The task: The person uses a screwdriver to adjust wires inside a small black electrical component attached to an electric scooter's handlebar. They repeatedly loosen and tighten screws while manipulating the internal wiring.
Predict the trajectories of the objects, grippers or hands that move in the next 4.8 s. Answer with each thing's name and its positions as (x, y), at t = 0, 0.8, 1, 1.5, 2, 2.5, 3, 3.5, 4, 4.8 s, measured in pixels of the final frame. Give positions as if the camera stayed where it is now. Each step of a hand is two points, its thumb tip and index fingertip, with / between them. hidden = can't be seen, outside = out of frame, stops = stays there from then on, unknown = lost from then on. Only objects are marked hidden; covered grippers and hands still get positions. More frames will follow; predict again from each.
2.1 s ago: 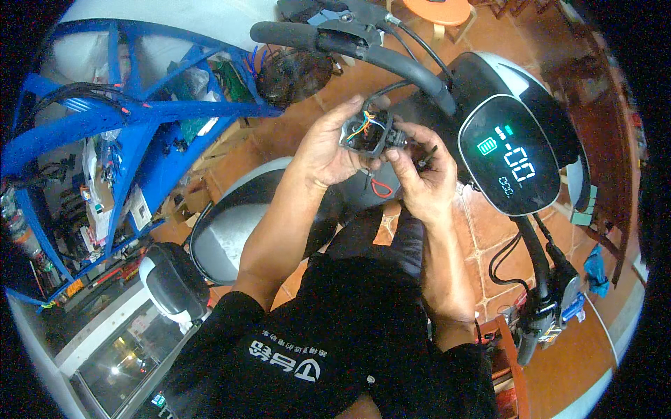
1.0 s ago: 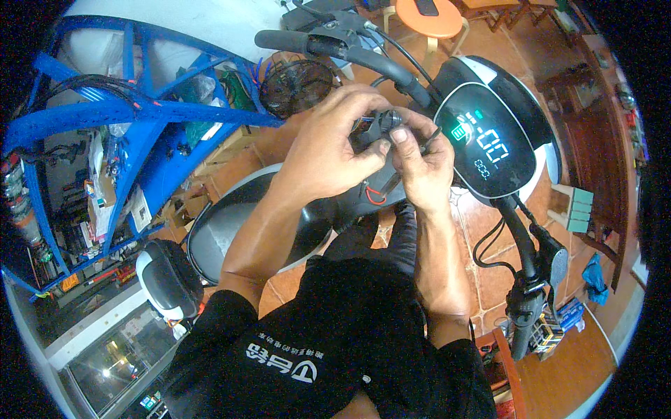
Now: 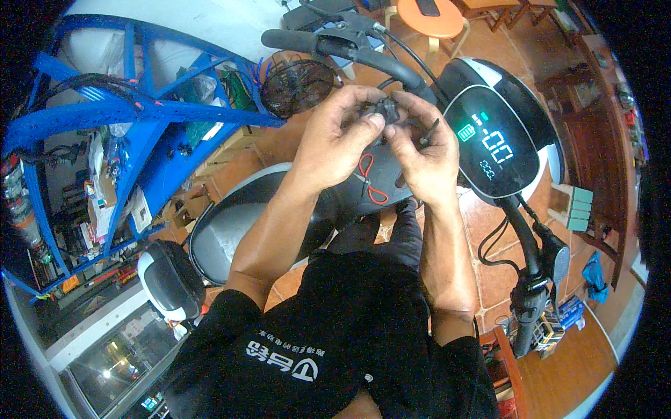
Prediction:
black handlebar switch housing with colored wires: (367, 113) (369, 118) (370, 118) (371, 120) (374, 115) (371, 127) (378, 120) (377, 113) (378, 113) (374, 127)
screwdriver with clear gray handle: (419, 147) (421, 147) (422, 148) (420, 151) (425, 145) (425, 136) (431, 138) (431, 145) stops
left hand: (379, 121)/(383, 97) (385, 129)/(387, 98) (386, 130)/(388, 98) (388, 130)/(388, 97) (383, 111)/(389, 96) (373, 97)/(386, 89) (383, 113)/(388, 92) (391, 118)/(393, 105) (389, 117)/(396, 106) (372, 112)/(390, 98)
right hand: (390, 131)/(397, 97) (400, 130)/(402, 99) (401, 129)/(402, 101) (401, 131)/(399, 107) (398, 124)/(406, 100) (399, 117)/(400, 97) (401, 120)/(409, 110) (401, 127)/(407, 113) stops

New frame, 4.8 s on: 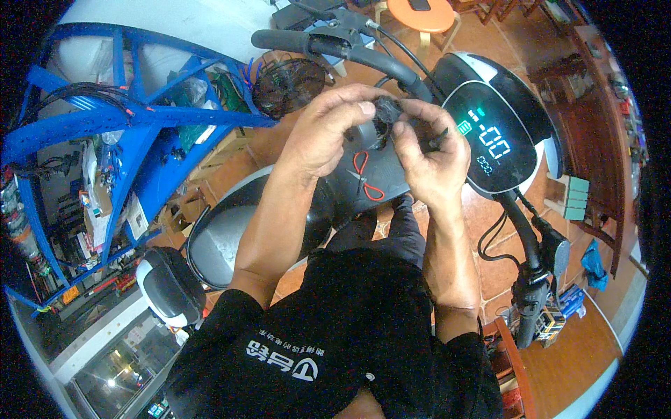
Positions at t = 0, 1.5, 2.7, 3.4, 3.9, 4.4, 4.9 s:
black handlebar switch housing with colored wires: (370, 126) (372, 128) (354, 118) (345, 114) (343, 114) (341, 87) (375, 73)
small black push-button switch: (388, 109) (390, 114) (377, 135) (367, 132) (367, 132) (361, 109) (400, 83)
screwdriver with clear gray handle: (431, 144) (427, 145) (402, 174) (400, 245) (386, 259) (368, 214) (355, 184)
left hand: (369, 110)/(386, 96) (377, 109)/(378, 89) (353, 138)/(383, 116) (338, 132)/(380, 120) (343, 134)/(384, 122) (334, 104)/(382, 99) (385, 83)/(401, 82)
right hand: (399, 127)/(405, 107) (399, 133)/(398, 113) (385, 139)/(392, 127) (413, 184)/(398, 203) (385, 241)/(372, 239) (392, 172)/(395, 170) (322, 198)/(318, 190)

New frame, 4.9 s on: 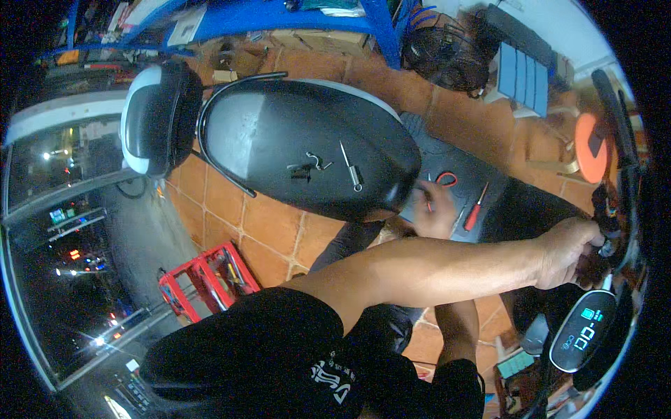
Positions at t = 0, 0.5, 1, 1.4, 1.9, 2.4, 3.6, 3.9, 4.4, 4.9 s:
black handlebar switch housing with colored wires: (605, 215) (597, 203) (588, 200) (588, 206) (593, 218) (594, 218) (596, 216) (587, 214) stops
small black push-button switch: (607, 248) (595, 237) (581, 231) (578, 241) (584, 256) (585, 255) (583, 255) (576, 251) stops
metal spring with long pointed end: (353, 173) (415, 258) (482, 369) (573, 398) (588, 356) (594, 335) (577, 331) (588, 333) (587, 328) (575, 335)
left hand: (601, 230)/(607, 248) (590, 222)/(599, 239) (575, 217)/(590, 231) (575, 230)/(585, 238) (580, 255)/(591, 251) (585, 248)/(589, 249) (583, 256)/(586, 252) (572, 240)/(581, 247) (578, 253)/(584, 252) (575, 256)/(579, 240)
right hand: (416, 194)/(421, 183) (405, 256)/(400, 237) (467, 365)/(483, 338) (562, 390)/(563, 366) (582, 327)/(592, 304) (583, 294)/(588, 301) (573, 275)/(582, 287) (578, 282)/(583, 291) (577, 280)/(581, 288) (576, 272)/(580, 293)

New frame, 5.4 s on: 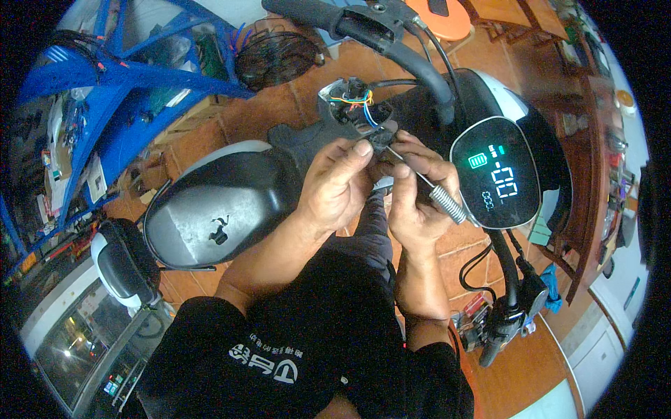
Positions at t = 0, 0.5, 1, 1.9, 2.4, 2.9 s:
small black push-button switch: (382, 138) (383, 135) (374, 134) (362, 134) stops
metal spring with long pointed end: (438, 195) (451, 188) (441, 190) (438, 161) (431, 160) (443, 164)
left hand: (361, 144)/(393, 129) (363, 143)/(394, 124) (345, 135)/(391, 125) (340, 133)/(380, 126) (346, 133)/(381, 120) (344, 130)/(383, 127)
right hand: (399, 160)/(408, 158) (411, 162)/(427, 163) (402, 165)/(419, 166) (396, 151)/(413, 148) (392, 150)/(406, 150) (410, 147)/(423, 139)

